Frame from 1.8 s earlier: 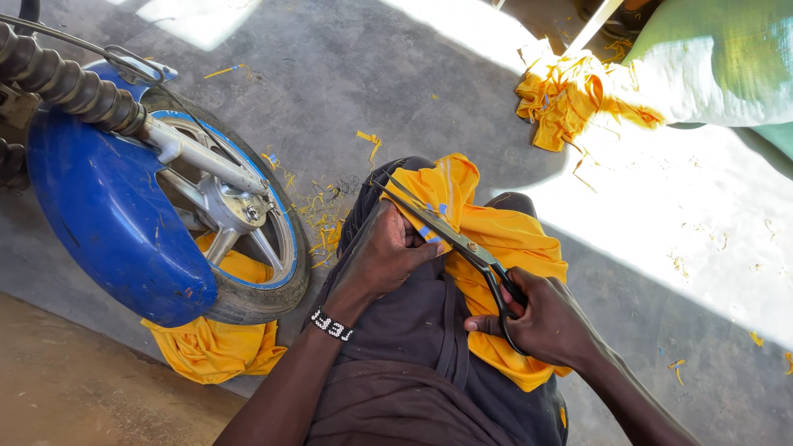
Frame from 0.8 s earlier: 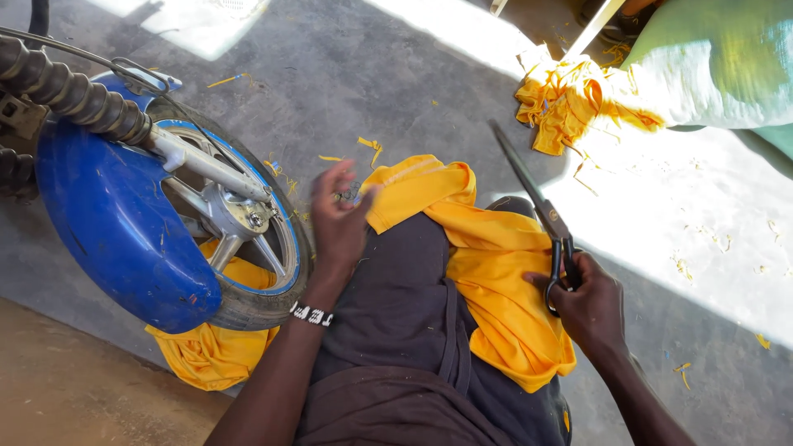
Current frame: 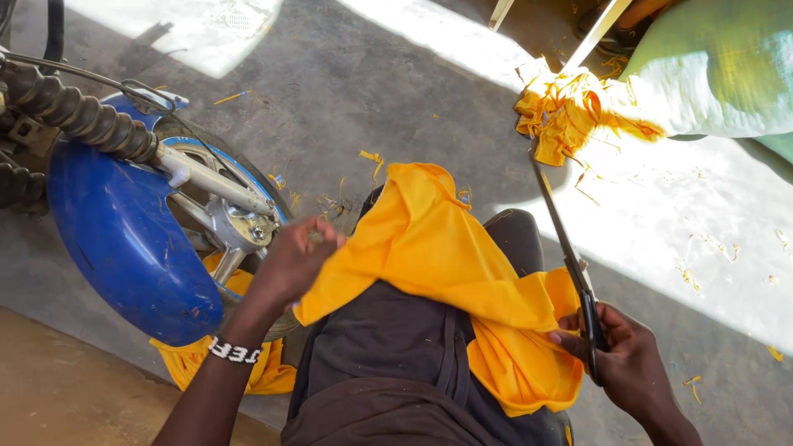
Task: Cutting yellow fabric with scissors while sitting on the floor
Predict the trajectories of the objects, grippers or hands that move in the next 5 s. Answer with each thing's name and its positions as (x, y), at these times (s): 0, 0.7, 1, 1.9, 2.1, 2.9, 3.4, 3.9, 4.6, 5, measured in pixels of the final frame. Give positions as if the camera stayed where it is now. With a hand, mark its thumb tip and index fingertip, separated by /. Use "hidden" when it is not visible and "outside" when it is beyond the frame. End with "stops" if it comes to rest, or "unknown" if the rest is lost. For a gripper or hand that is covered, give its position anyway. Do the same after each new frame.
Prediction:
large black-handled tailor scissors: (572, 263) (509, 246) (486, 258) (500, 218) (499, 215) (498, 215) (496, 215) (505, 224) (493, 232) (491, 213)
yellow shirt with blue collar marks: (458, 273) (456, 277) (453, 273) (439, 268) (439, 268) (450, 269) (447, 270) (450, 270) (453, 274) (447, 270)
left hand: (344, 238)/(331, 247) (382, 249)/(391, 238) (373, 234)/(379, 239) (335, 228)/(324, 255) (342, 243)/(328, 260) (428, 201)/(428, 197) (408, 194)/(412, 199) (401, 193)/(407, 198) (423, 198)/(424, 204) (363, 188)/(359, 172)
right hand: (551, 334)/(563, 326) (516, 314)/(557, 313) (510, 319)/(549, 314) (495, 279)/(502, 281) (495, 271)/(503, 275) (499, 269)/(517, 276) (498, 269)/(517, 275) (512, 284)/(538, 281) (536, 291)/(547, 269) (493, 263)/(521, 269)

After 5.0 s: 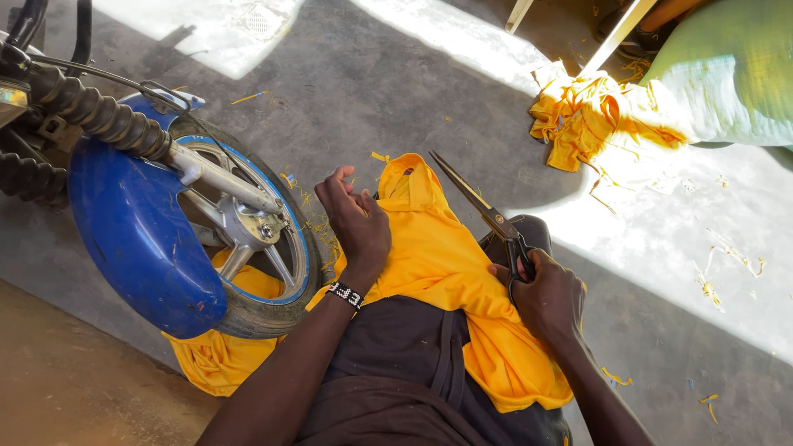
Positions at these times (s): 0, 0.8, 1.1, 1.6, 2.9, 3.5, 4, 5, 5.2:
large black-handled tailor scissors: (494, 219) (496, 216) (494, 216) (491, 240) (551, 280) (541, 169) (571, 177) (543, 166) (558, 151)
yellow shirt with blue collar marks: (449, 275) (454, 272) (451, 272) (452, 275) (453, 289) (462, 286) (471, 292) stops
left hand: (365, 191)/(361, 174) (413, 184)/(420, 186) (398, 183)/(407, 188) (402, 183)/(407, 187) (408, 227)/(422, 185) (399, 228)/(393, 220) (444, 221)/(424, 217) (429, 220)/(431, 217) (437, 234)/(436, 236)
right hand: (495, 270)/(523, 277) (497, 264)/(521, 271) (496, 264)/(519, 274) (505, 292)/(541, 303) (537, 337)/(560, 339) (503, 230)/(522, 241) (524, 242)/(541, 258) (509, 235)/(534, 233) (522, 220)/(539, 219)

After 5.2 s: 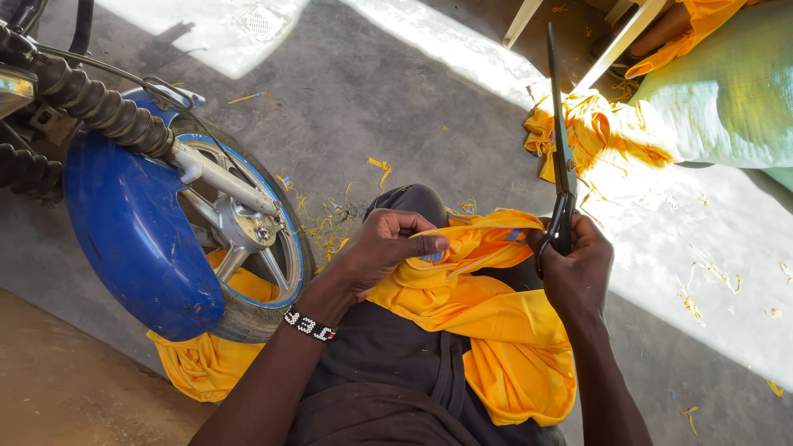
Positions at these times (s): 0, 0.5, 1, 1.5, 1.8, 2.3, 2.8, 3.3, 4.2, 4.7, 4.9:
large black-handled tailor scissors: (564, 167) (610, 165) (448, 219) (426, 216) (425, 221) (420, 230) (425, 236) (493, 301) (480, 298) stops
yellow shirt with blue collar marks: (477, 300) (472, 281) (493, 294) (482, 293) (479, 294) (480, 298) (465, 298) (465, 309) (456, 309) stops
left hand: (447, 243)/(445, 245) (396, 189)/(422, 149) (416, 270)/(410, 239) (404, 270)/(394, 259) (391, 266)/(394, 276) (392, 269)/(389, 273) (390, 258)/(389, 267) (384, 257)/(386, 264) (373, 253)/(376, 262) stops
right hand: (526, 232)/(542, 232) (524, 245)/(556, 246) (422, 278)/(445, 280) (407, 279)/(430, 276) (408, 280)/(429, 277) (408, 285)/(427, 284) (425, 297)/(448, 293) (522, 375)/(566, 366) (521, 359)/(553, 359) (524, 363)/(554, 359) (518, 359)/(554, 353)

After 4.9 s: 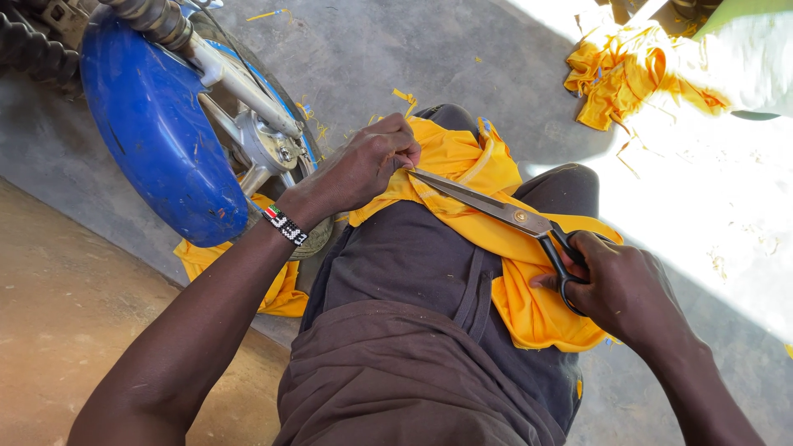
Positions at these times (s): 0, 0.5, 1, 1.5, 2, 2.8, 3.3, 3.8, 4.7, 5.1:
large black-handled tailor scissors: (512, 214) (511, 212) (506, 204) (513, 209) (501, 205) (508, 194) (510, 170) (548, 152) (545, 115) (559, 149)
yellow shirt with blue collar marks: (486, 224) (484, 220) (481, 217) (482, 219) (482, 218) (478, 216) (478, 216) (484, 218) (484, 234) (497, 198)
left hand: (403, 153)/(408, 168) (395, 148)/(399, 153) (392, 148)/(395, 153) (392, 160)/(406, 155) (390, 147)/(399, 155) (334, 126)/(342, 127) (354, 199)/(354, 173) (400, 150)/(399, 90) (511, 121)/(496, 120) (464, 39)/(463, 19)
right hand: (546, 278)/(586, 273) (539, 274)/(583, 271) (530, 267)/(575, 267) (545, 275)/(590, 270) (537, 270)/(567, 265) (535, 251)/(583, 258) (517, 240)/(565, 247) (518, 218)/(541, 225) (496, 186)/(521, 184) (543, 222)/(571, 217)

